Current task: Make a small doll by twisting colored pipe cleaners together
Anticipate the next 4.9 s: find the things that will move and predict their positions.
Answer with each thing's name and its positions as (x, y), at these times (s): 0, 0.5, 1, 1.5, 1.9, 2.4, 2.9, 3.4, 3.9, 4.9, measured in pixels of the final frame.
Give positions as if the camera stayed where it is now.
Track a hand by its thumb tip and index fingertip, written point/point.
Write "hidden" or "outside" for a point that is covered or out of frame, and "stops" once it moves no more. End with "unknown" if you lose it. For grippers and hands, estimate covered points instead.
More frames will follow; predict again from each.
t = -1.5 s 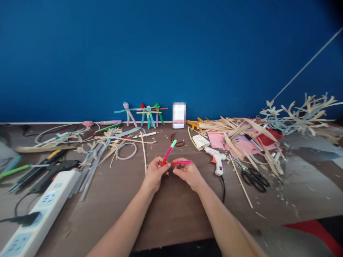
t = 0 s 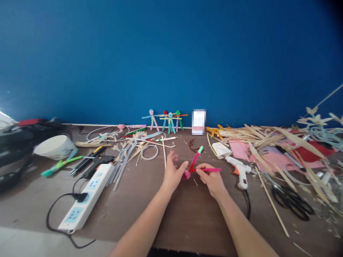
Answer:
pink pipe-cleaner doll with green tip: (194, 167) (195, 170) (196, 171) (196, 172) (196, 172) (198, 169) (203, 167) (196, 166) (196, 166) (188, 170)
red pipe cleaner: (128, 131) (128, 131) (128, 131) (129, 124) (130, 118) (150, 129) (186, 151) (178, 159) (185, 150) (216, 165)
left hand: (187, 163)/(177, 152) (157, 140)/(159, 138) unknown
right hand: (197, 169)/(197, 170) (196, 168)/(196, 169) (197, 169)/(197, 169) (196, 169)/(196, 170) (197, 168)/(197, 170) (199, 167)/(200, 168) (198, 169)/(198, 170) (199, 168)/(198, 169) (205, 167)/(203, 167) (202, 164)/(202, 163)

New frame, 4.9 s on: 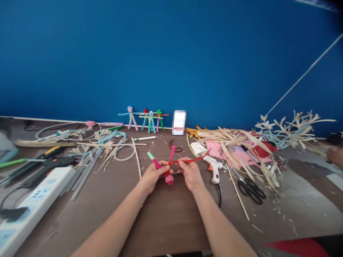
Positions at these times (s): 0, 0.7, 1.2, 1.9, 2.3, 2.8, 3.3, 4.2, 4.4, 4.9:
red pipe cleaner: (192, 160) (193, 166) (188, 167) (191, 177) (188, 172) (183, 171) (188, 176) (196, 173) (197, 174) (193, 173)
left hand: (171, 167)/(170, 166) (171, 166)/(172, 164) (170, 165)/(171, 164) (170, 165)/(170, 164) (170, 166)/(170, 165) (170, 166)/(169, 165) (172, 168)/(171, 169) (172, 171)/(176, 172) (173, 172)/(176, 174) (173, 170)/(174, 169)
right hand: (180, 162)/(180, 161) (176, 164)/(176, 163) (176, 166)/(175, 164) (176, 168)/(173, 168) (177, 168)/(175, 169) (176, 168)/(175, 167) (174, 169)/(174, 170) (176, 170)/(177, 173) (177, 171)/(177, 173) (176, 168)/(177, 172)

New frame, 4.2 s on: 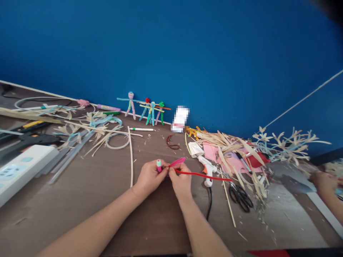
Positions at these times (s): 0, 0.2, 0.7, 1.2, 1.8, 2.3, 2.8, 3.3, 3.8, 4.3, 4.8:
pink pipe-cleaner doll with green tip: (166, 167) (168, 168) (164, 171) stops
red pipe cleaner: (203, 176) (203, 177) (199, 175) (197, 173) (194, 172) (195, 173) (196, 173) (204, 178) (198, 173) (200, 171) (201, 172)

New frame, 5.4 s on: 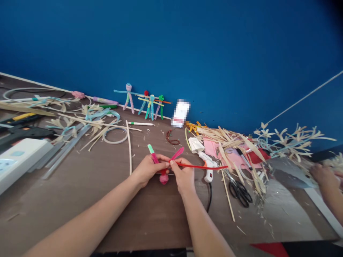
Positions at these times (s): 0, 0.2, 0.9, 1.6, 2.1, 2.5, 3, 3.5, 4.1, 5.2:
pink pipe-cleaner doll with green tip: (163, 168) (168, 164) (167, 156) (162, 154) (161, 153) (160, 154) (158, 154) (160, 156) (163, 156) (171, 172)
red pipe cleaner: (200, 168) (204, 166) (203, 170) (192, 187) (191, 187) (194, 181) (191, 192) (192, 154) (191, 146) (187, 151)
left hand: (172, 164)/(172, 161) (169, 158)/(167, 150) (171, 161)/(172, 156) (168, 157)/(167, 155) (166, 157)/(166, 154) (166, 156)/(166, 155) (167, 157)/(164, 156) (166, 163)/(167, 162) (168, 161)/(167, 160) (172, 175)/(170, 176)
right hand: (172, 161)/(172, 165) (178, 158)/(178, 164) (174, 158)/(172, 161) (169, 162)/(165, 158) (169, 163)/(166, 158) (172, 162)/(168, 158) (170, 164)/(167, 160) (170, 160)/(167, 162) (172, 157)/(174, 158) (176, 167)/(178, 168)

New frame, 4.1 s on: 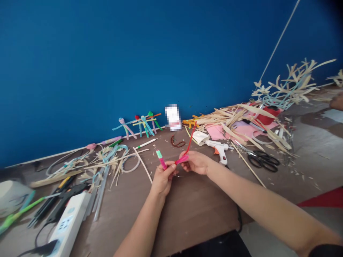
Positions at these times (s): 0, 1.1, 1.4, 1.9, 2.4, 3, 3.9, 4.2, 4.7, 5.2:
pink pipe-cleaner doll with green tip: (170, 163) (184, 173) (176, 169) (172, 162) (181, 171) (170, 164) (177, 168) (173, 167) (173, 165) (176, 162)
red pipe cleaner: (190, 143) (189, 149) (196, 148) (201, 167) (187, 149) (205, 172) (189, 151) (194, 146) (207, 154) (206, 151)
left hand: (176, 165)/(176, 165) (185, 175)/(185, 177) (182, 171)/(181, 171) (176, 163)/(175, 162) (184, 174)/(184, 174) (176, 162)/(175, 163) (182, 171)/(181, 170) (178, 166)/(178, 166) (178, 163)/(181, 163) (168, 158)/(168, 155)
right hand: (179, 160)/(181, 160) (186, 167)/(188, 166) (186, 164)/(187, 163) (183, 167)/(180, 169) (185, 165)/(186, 165) (183, 165)/(181, 167) (185, 161)/(186, 163) (185, 161)/(182, 161) (183, 161)/(184, 161) (186, 156)/(186, 157)

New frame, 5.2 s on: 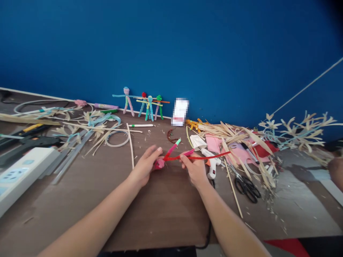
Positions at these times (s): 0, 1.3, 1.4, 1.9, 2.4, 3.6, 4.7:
pink pipe-cleaner doll with green tip: (168, 156) (165, 157) (165, 157) (172, 164) (170, 159) (173, 162) (174, 163)
red pipe cleaner: (204, 158) (198, 178) (191, 192) (181, 145) (193, 151) (188, 153) (184, 152)
left hand: (162, 149)/(162, 146) (167, 161)/(168, 160) (166, 162)/(168, 162) (174, 172)/(171, 176) (172, 164)/(175, 162) (174, 168)/(176, 169) (174, 168)/(177, 169)
right hand: (181, 155)/(180, 156) (175, 166)/(170, 164) (174, 167)/(169, 165) (174, 167)/(176, 170) (177, 162)/(179, 162) (178, 160)/(180, 161) (178, 158)/(180, 161)

